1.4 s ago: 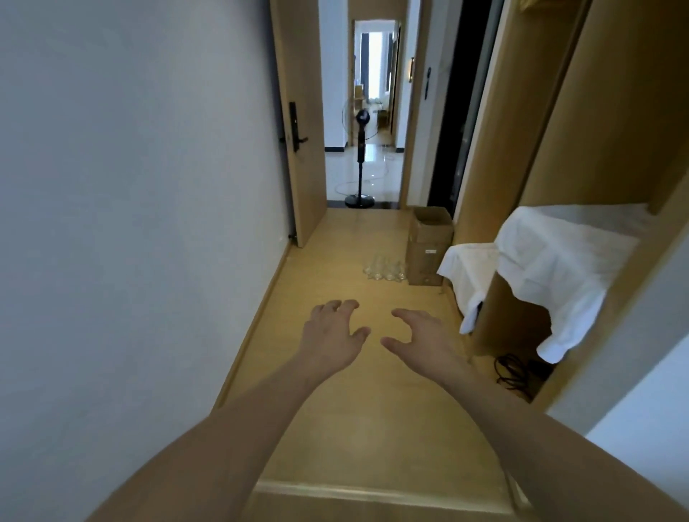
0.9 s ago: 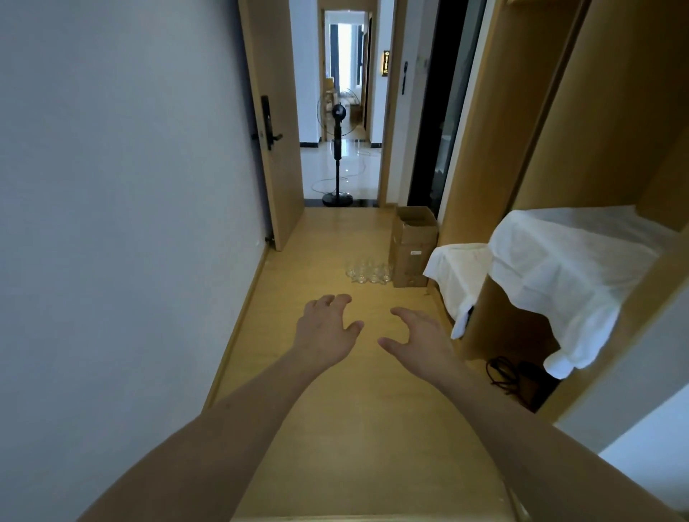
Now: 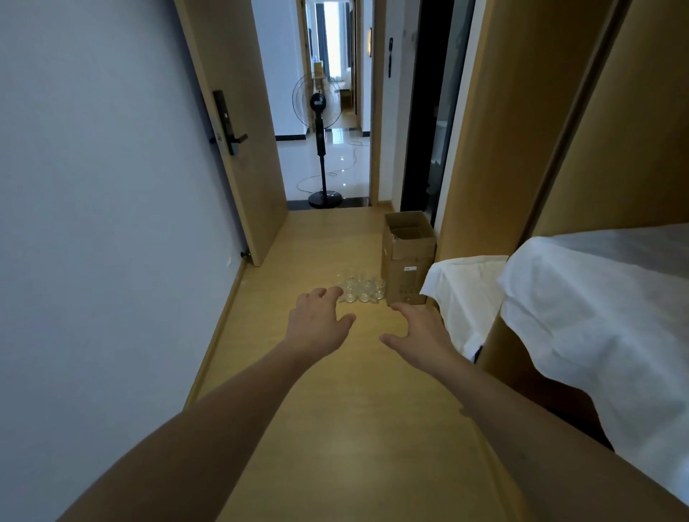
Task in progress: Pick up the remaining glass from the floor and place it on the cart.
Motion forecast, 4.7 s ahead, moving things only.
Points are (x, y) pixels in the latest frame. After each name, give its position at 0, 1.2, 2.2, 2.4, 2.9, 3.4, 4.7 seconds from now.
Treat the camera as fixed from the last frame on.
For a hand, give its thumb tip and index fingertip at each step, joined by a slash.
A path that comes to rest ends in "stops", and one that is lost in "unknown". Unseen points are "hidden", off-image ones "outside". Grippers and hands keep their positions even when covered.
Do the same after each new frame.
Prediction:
left hand: (353, 311)/(339, 289) (314, 222)/(309, 214) (334, 189)/(330, 185) (335, 190)/(330, 187) (328, 194)/(325, 193) (325, 212)/(323, 214) (340, 285)/(341, 287)
right hand: (378, 332)/(392, 302) (327, 234)/(339, 222) (345, 194)/(352, 188) (346, 198)/(353, 193) (338, 199)/(345, 197) (331, 218)/(338, 219) (339, 290)/(337, 288)

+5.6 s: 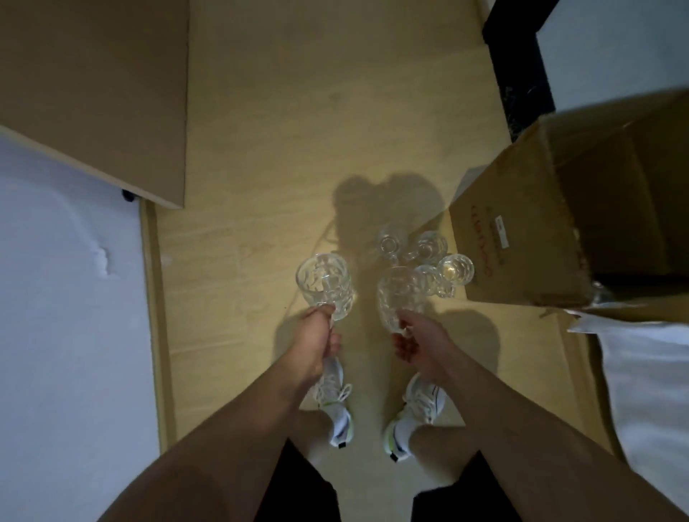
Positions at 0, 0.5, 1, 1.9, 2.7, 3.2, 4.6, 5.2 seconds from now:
clear dimpled glass mug: (324, 282) outside hidden hidden hidden hidden hidden hidden
clear dimpled glass mug: (402, 297) outside hidden hidden hidden hidden hidden hidden
left hand: (330, 312)/(336, 310) outside unknown
right hand: (396, 314)/(401, 325) outside unknown

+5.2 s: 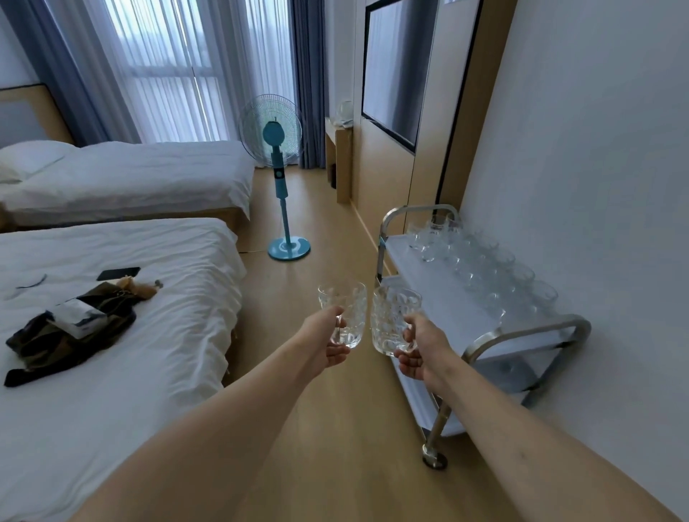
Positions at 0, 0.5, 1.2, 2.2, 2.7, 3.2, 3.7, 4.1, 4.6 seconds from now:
clear dimpled glass mug: (342, 312) (370, 252) (395, 238) (425, 247) (437, 251) (443, 253) (442, 250) (442, 250) hidden
clear dimpled glass mug: (395, 320) (411, 255) (426, 246) (441, 255) (454, 260) (456, 266) (452, 258) hidden hidden
left hand: (342, 311)/(347, 328) (371, 249)/(373, 261) (394, 238)/(393, 245) (422, 255)/(419, 260) (430, 266)/(433, 269) (440, 266)/(436, 271) (435, 255)/(434, 258) (453, 241)/(466, 241) (463, 285)/(492, 288)
right hand: (405, 319)/(407, 337) (417, 257)/(419, 266) (428, 249)/(429, 256) (440, 269)/(434, 270) (447, 274)/(440, 276) (449, 279)/(445, 283) (450, 272)/(454, 283) (453, 258)/(470, 269) (453, 301)/(483, 321)

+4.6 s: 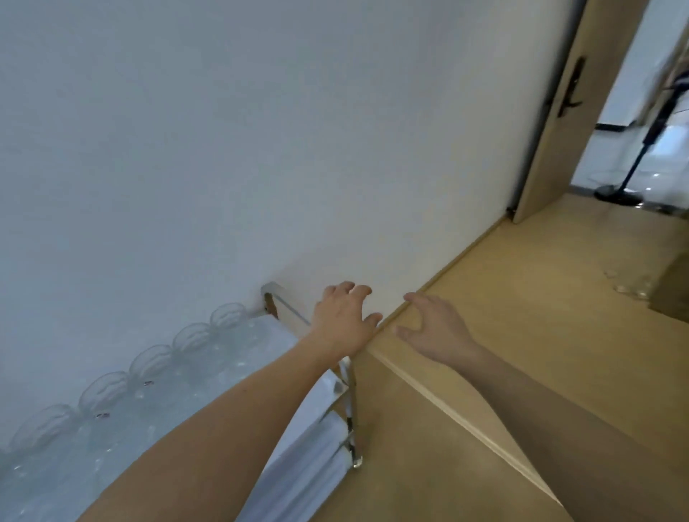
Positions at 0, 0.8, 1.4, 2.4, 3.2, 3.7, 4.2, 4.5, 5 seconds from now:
left hand: (378, 311)/(366, 288) (657, 296)/(644, 276) (661, 237)/(658, 224) (660, 196)/(655, 190) (653, 181)/(649, 180) (654, 184)/(651, 185) (680, 197)/(670, 200) (684, 209)/(674, 213) (646, 269)/(639, 272)
right hand: (392, 326)/(406, 295) (664, 309)/(684, 293) (662, 248)/(685, 242) (665, 202)/(681, 200) (655, 189)/(668, 191) (655, 191)/(668, 196) (687, 206)/outside (688, 219)/outside (650, 273)/(655, 280)

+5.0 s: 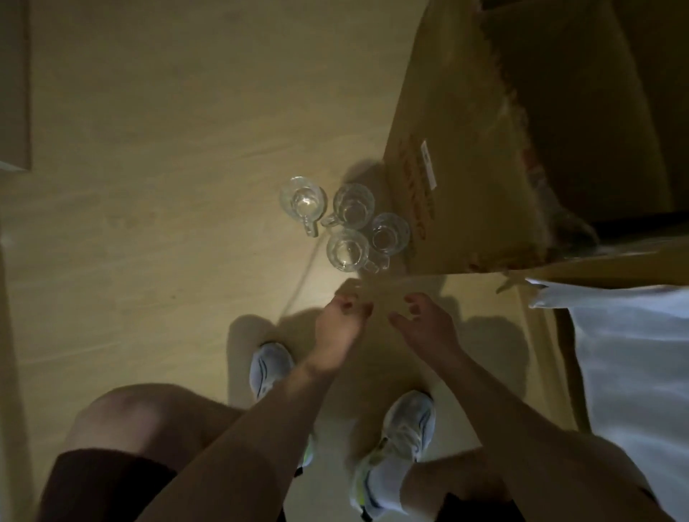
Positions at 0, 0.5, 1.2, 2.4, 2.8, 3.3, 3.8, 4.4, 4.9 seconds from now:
clear dimpled glass mug: (348, 250) (348, 249) (310, 251) hidden hidden hidden hidden hidden hidden
clear dimpled glass mug: (388, 234) (389, 234) (405, 262) hidden hidden hidden hidden hidden hidden
left hand: (372, 305)/(362, 303) (383, 280)/(387, 265) (321, 293)/(319, 291) unknown
right hand: (387, 316)/(403, 301) (375, 263)/(371, 265) (401, 275)/(402, 293) unknown

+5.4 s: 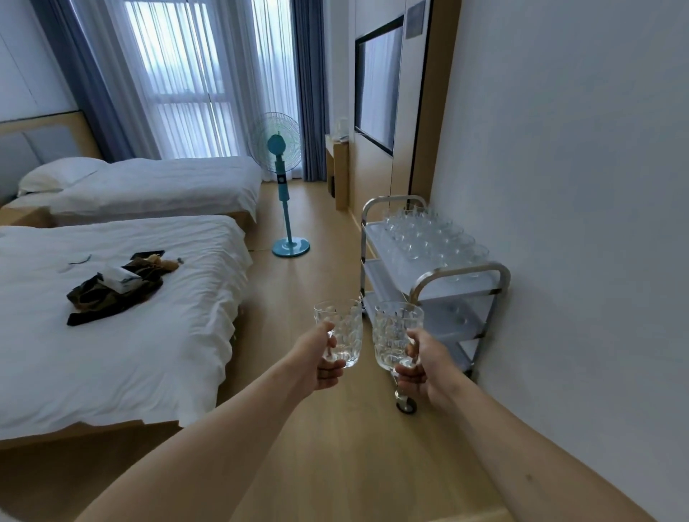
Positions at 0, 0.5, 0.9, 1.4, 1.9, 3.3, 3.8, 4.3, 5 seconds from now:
clear dimpled glass mug: (338, 333) (322, 286) (335, 276) (356, 255) (388, 259) (429, 270) (431, 269) (431, 269) hidden
clear dimpled glass mug: (397, 334) (357, 281) (361, 272) (385, 254) (406, 257) (431, 259) (432, 259) hidden hidden
left hand: (335, 327)/(337, 346) (310, 270)/(311, 285) (322, 258)/(320, 270) (351, 238)/(349, 247) (383, 240)/(380, 248) (418, 260)/(417, 261) (409, 253)/(410, 257) (427, 243)/(436, 243) (431, 368)/(467, 378)
right hand: (407, 332)/(410, 354) (363, 280)/(358, 293) (367, 269)/(362, 279) (387, 253)/(384, 262) (409, 254)/(401, 263) (422, 266)/(417, 271) (419, 263)/(423, 276) (429, 257)/(448, 263) (411, 404)/(441, 444)

